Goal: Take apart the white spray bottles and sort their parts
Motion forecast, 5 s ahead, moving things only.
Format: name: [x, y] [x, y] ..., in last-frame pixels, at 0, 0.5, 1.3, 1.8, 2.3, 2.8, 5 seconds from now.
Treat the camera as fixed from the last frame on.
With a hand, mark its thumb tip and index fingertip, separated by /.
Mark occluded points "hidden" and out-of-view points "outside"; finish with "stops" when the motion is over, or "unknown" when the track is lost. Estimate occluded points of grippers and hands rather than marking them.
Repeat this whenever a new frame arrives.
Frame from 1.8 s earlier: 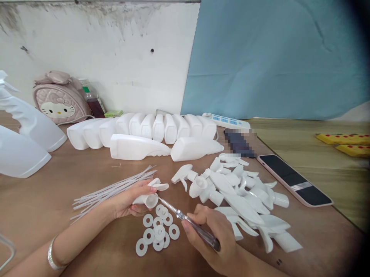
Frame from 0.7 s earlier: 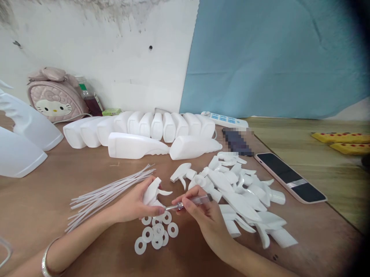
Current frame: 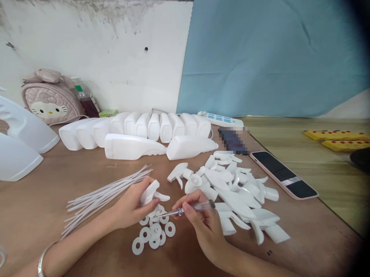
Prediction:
clear-handled screwdriver: [184, 210] [180, 219] [192, 236] [195, 229] [186, 224] [179, 215] [181, 238]
white trigger spray head: [151, 193] [152, 188] [248, 164] hidden hidden hidden hidden
white plastic bottle: [16, 158] [16, 158] [16, 158] [16, 158] outside outside hidden
left hand: [159, 198]/[158, 193] [159, 192]/[158, 184] [261, 169]/[251, 166] [145, 146]/[149, 145] unknown
right hand: [184, 202]/[181, 209] [182, 202]/[182, 212] [189, 199]/[176, 202] [184, 199]/[176, 191] [173, 209]/[169, 205] [177, 214]/[170, 199] [226, 219]/[208, 217]

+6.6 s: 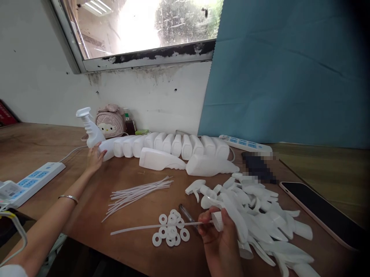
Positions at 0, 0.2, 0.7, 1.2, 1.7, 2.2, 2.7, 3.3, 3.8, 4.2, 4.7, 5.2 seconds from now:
clear-handled screwdriver: [191, 219] [191, 219] [191, 219] [191, 219] [191, 219] [191, 219] [191, 219] [191, 219] [187, 214] [184, 211] [182, 180] [178, 181]
white trigger spray head: [230, 215] [229, 214] [236, 219] [235, 211] [208, 175] [156, 189] [151, 201] [114, 160] [153, 180] [172, 190] [171, 193] [173, 189]
thin white dip tube: [159, 226] [158, 226] [155, 231] [174, 240] [220, 245] [209, 256] [193, 254] [135, 206] hidden hidden hidden hidden
left hand: [106, 149]/[103, 143] [111, 145]/[108, 140] [108, 142]/[104, 137] [106, 140]/[101, 135] [147, 166]/[156, 151] [161, 204]/[165, 195] [146, 217]/[158, 206] [100, 153]/[120, 155] unknown
right hand: [220, 207]/[212, 210] [220, 206]/[212, 210] [227, 210]/[218, 210] [224, 211]/[218, 203] [208, 193]/[190, 191] [160, 196]/[165, 225] [153, 220]/[168, 242] [168, 170]/[169, 174] [177, 204]/[174, 197] [197, 222]/[189, 221] [195, 188]/[194, 189] [187, 194]/[185, 205]

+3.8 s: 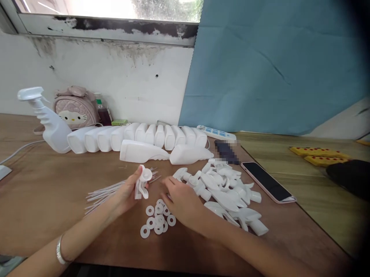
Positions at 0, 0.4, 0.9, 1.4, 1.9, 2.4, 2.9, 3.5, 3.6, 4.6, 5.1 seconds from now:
clear-handled screwdriver: [177, 204] [174, 201] [178, 172] [170, 173] [173, 171] [178, 165] [181, 168] [173, 171] [181, 169] [183, 186] [187, 202]
white trigger spray head: [140, 175] [159, 181] [157, 184] [159, 180] [155, 178] [154, 179] [157, 183] [155, 180] [157, 183] [160, 187] [159, 193]
right hand: [165, 194]/[162, 188] [184, 207]/[176, 207] [185, 178]/[185, 180] [176, 185]/[175, 195] [173, 176]/[177, 186] [178, 166]/[184, 170] [181, 172]/[183, 179] [176, 179]/[176, 189] [181, 173]/[182, 178] [182, 187]/[188, 188] [187, 211]/[191, 214]

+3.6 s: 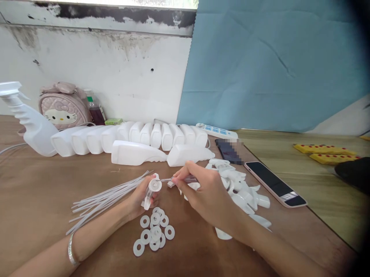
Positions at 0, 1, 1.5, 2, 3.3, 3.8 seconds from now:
clear-handled screwdriver: [178, 180] [179, 200] [172, 225] [153, 225] [168, 208] [162, 221]
white trigger spray head: [153, 189] [155, 195] [154, 202] [228, 177] hidden hidden
white plastic bottle: [38, 133] [38, 133] [38, 133] [38, 133] [38, 133] [31, 131]
white trigger spray head: [10, 90] [10, 90] [10, 90] [10, 90] [10, 90] [4, 83]
left hand: [157, 175]/[155, 189] [165, 190]/[160, 193] [152, 203]/[151, 196] [241, 186]/[235, 173] unknown
right hand: [179, 179]/[180, 187] [180, 196]/[187, 198] [187, 227]/[191, 232] [182, 241]/[172, 240] [179, 218]/[170, 221] [176, 219]/[166, 222]

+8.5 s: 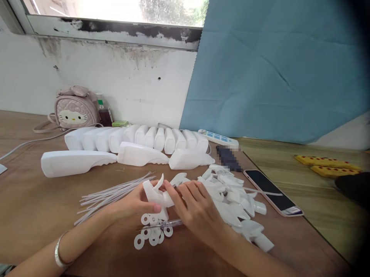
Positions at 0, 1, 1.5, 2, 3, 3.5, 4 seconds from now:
clear-handled screwdriver: [168, 225] [168, 225] [168, 225] [168, 225] [168, 231] [193, 206] [181, 214]
white trigger spray head: [156, 194] [147, 181] [146, 179] [129, 162] [155, 179] [157, 185] [160, 188]
thin white dip tube: [249, 190] hidden hidden outside hidden hidden hidden
left hand: [159, 209]/[168, 193] [154, 183]/[158, 179] [153, 180]/[156, 176] [131, 163]/[139, 159] [157, 178]/[159, 182] [158, 178]/[165, 186] [161, 180]/[162, 193]

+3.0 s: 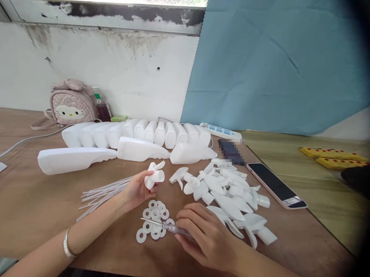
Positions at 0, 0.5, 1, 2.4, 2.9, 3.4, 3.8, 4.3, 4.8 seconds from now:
clear-handled screwdriver: [169, 227] [194, 201] [182, 209] [191, 197] [188, 199] [180, 210] [181, 205] [307, 174] [271, 201]
white trigger spray head: [155, 175] [157, 181] [160, 183] [158, 189] [160, 184] [151, 169] [152, 173] [156, 174] [164, 200]
left hand: [157, 173]/[160, 178] [159, 173]/[166, 182] [161, 176]/[162, 188] [162, 180]/[161, 192] [165, 191]/[167, 183] [155, 174]/[153, 172] [152, 169]/[152, 167] [157, 173]/[158, 169] [167, 183]/[164, 186]
right hand: [182, 228]/[179, 228] [205, 211]/[204, 203] [189, 219]/[181, 217] [199, 199]/[200, 199] [194, 198]/[195, 198] [182, 218]/[184, 224] [188, 214]/[180, 214] [303, 166]/[319, 168] [244, 169]/[246, 169]

